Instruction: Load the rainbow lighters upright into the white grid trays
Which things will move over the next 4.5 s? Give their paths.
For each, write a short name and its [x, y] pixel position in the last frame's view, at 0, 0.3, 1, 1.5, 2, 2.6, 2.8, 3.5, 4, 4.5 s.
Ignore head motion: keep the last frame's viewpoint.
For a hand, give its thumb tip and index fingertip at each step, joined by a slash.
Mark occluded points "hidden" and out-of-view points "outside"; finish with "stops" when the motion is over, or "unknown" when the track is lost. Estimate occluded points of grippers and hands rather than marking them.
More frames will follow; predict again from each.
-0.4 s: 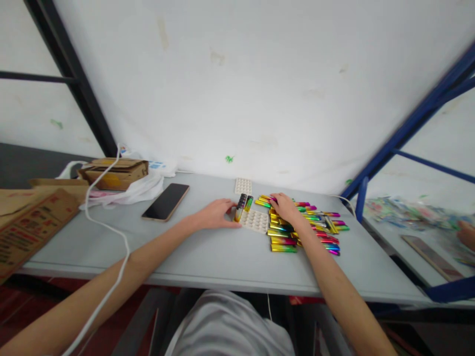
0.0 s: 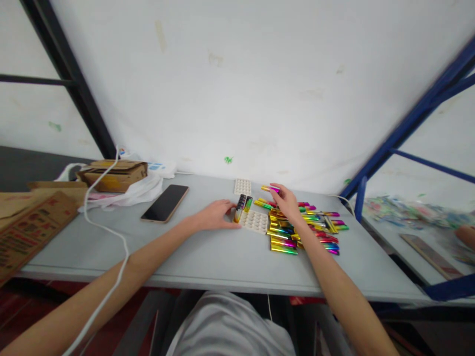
pink and gold lighter: [271, 189] [269, 194] [262, 203] [263, 202] [253, 204] [249, 206] stops
right hand: [270, 190]/[268, 187] [272, 187]/[267, 192] [258, 192]/[260, 208] [263, 188]/[255, 204] [249, 202]/[250, 204] [247, 206]/[249, 209] [249, 205]/[257, 215] [272, 204]/[271, 204] [273, 193]/[274, 190] [268, 189]/[266, 195]

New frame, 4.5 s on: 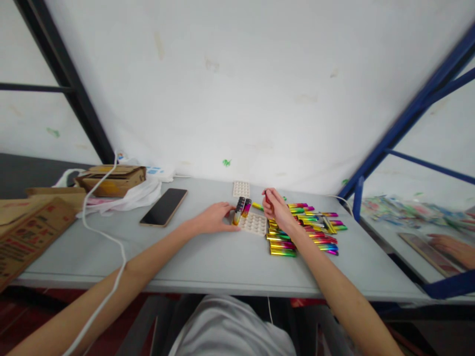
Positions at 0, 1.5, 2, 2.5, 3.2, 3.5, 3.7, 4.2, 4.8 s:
red and gold lighter: [266, 199] [246, 211] [243, 213] stops
blue and gold lighter: hidden hidden hidden [296, 223] [278, 185] [264, 196] [264, 199] [263, 208] [260, 206]
right hand: [267, 191]/[264, 197] [245, 213]/[252, 218] [280, 200]/[279, 203] [294, 228]/[291, 224] [283, 177]/[279, 183] [266, 188]/[261, 192] [264, 191]/[260, 196] [259, 199]/[263, 211] [259, 196]/[253, 203]

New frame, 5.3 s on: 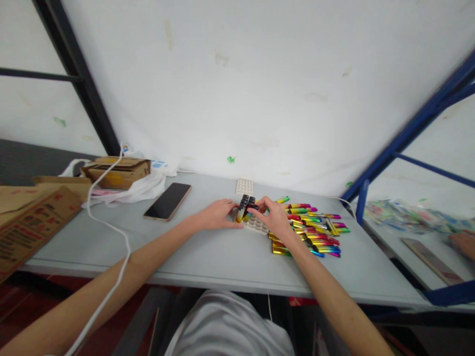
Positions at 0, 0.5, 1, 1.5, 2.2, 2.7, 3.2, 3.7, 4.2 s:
blue and gold lighter: hidden hidden hidden hidden [317, 238] [288, 204] [273, 201] [265, 207] [257, 213]
right hand: [249, 210]/[255, 210] [245, 214]/[253, 216] [278, 203]/[278, 208] [306, 240]/[302, 236] [319, 234]/[313, 232] [286, 197]/[286, 204] [271, 189]/[270, 207] unknown

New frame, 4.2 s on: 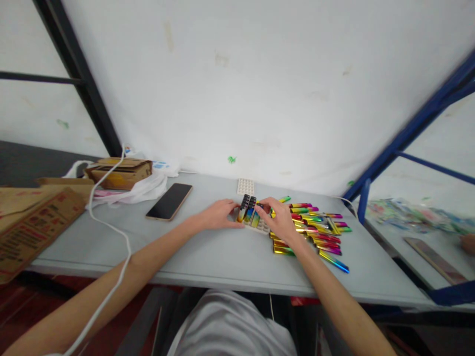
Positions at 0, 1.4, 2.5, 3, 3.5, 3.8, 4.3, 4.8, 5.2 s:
blue and gold lighter: [258, 213] [245, 218] stops
green and gold lighter: [284, 200] [284, 198] [267, 198] [266, 200] [268, 199] [269, 202] [261, 207] stops
right hand: [257, 208]/[258, 208] [286, 203]/[283, 201] [261, 194]/[264, 207] [259, 197]/[262, 207] [261, 196]/[263, 208] [263, 201]/[268, 213] [257, 202]/[262, 210] [253, 210]/[257, 214] [270, 204]/[267, 203]

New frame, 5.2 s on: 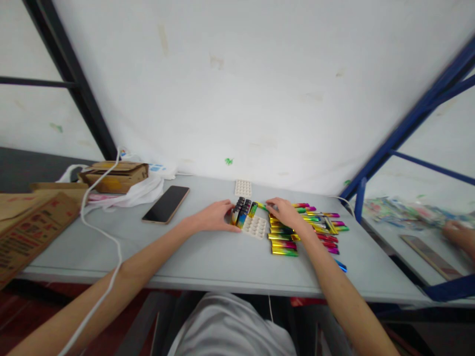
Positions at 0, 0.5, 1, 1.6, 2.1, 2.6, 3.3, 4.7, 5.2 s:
green and gold lighter: [264, 206] [267, 196] [275, 198] [273, 202] [268, 201] [254, 211] stops
red and gold lighter: hidden hidden hidden hidden hidden hidden [284, 207] [274, 201] [269, 203]
right hand: [267, 205]/[264, 203] [267, 200]/[267, 198] [275, 189]/[270, 198] [265, 198]/[272, 209] [263, 197]/[261, 203] [254, 208]/[253, 204] [278, 206]/[275, 206] [269, 199]/[275, 207] [269, 194]/[267, 206]

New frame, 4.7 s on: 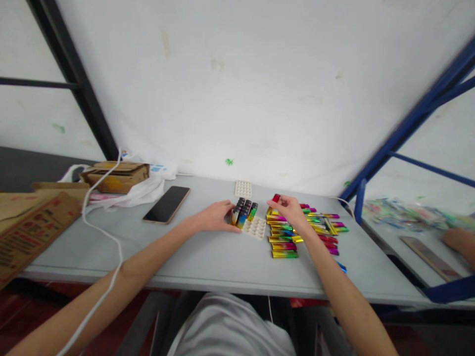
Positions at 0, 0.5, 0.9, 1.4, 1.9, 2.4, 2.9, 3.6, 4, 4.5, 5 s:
red and gold lighter: [274, 202] [269, 203] [272, 207] [267, 210] [254, 215] stops
red and gold lighter: hidden hidden hidden hidden hidden hidden [282, 206] [274, 201] [273, 200] [273, 204] [264, 211]
right hand: [269, 200]/[275, 208] [269, 194]/[267, 207] [268, 200]/[273, 212] [263, 201]/[262, 208] [250, 214]/[255, 211] [279, 200]/[274, 198] [281, 207]/[277, 205] [267, 199]/[273, 207] [269, 195]/[270, 206] [267, 200]/[272, 211] [258, 207]/[258, 209]

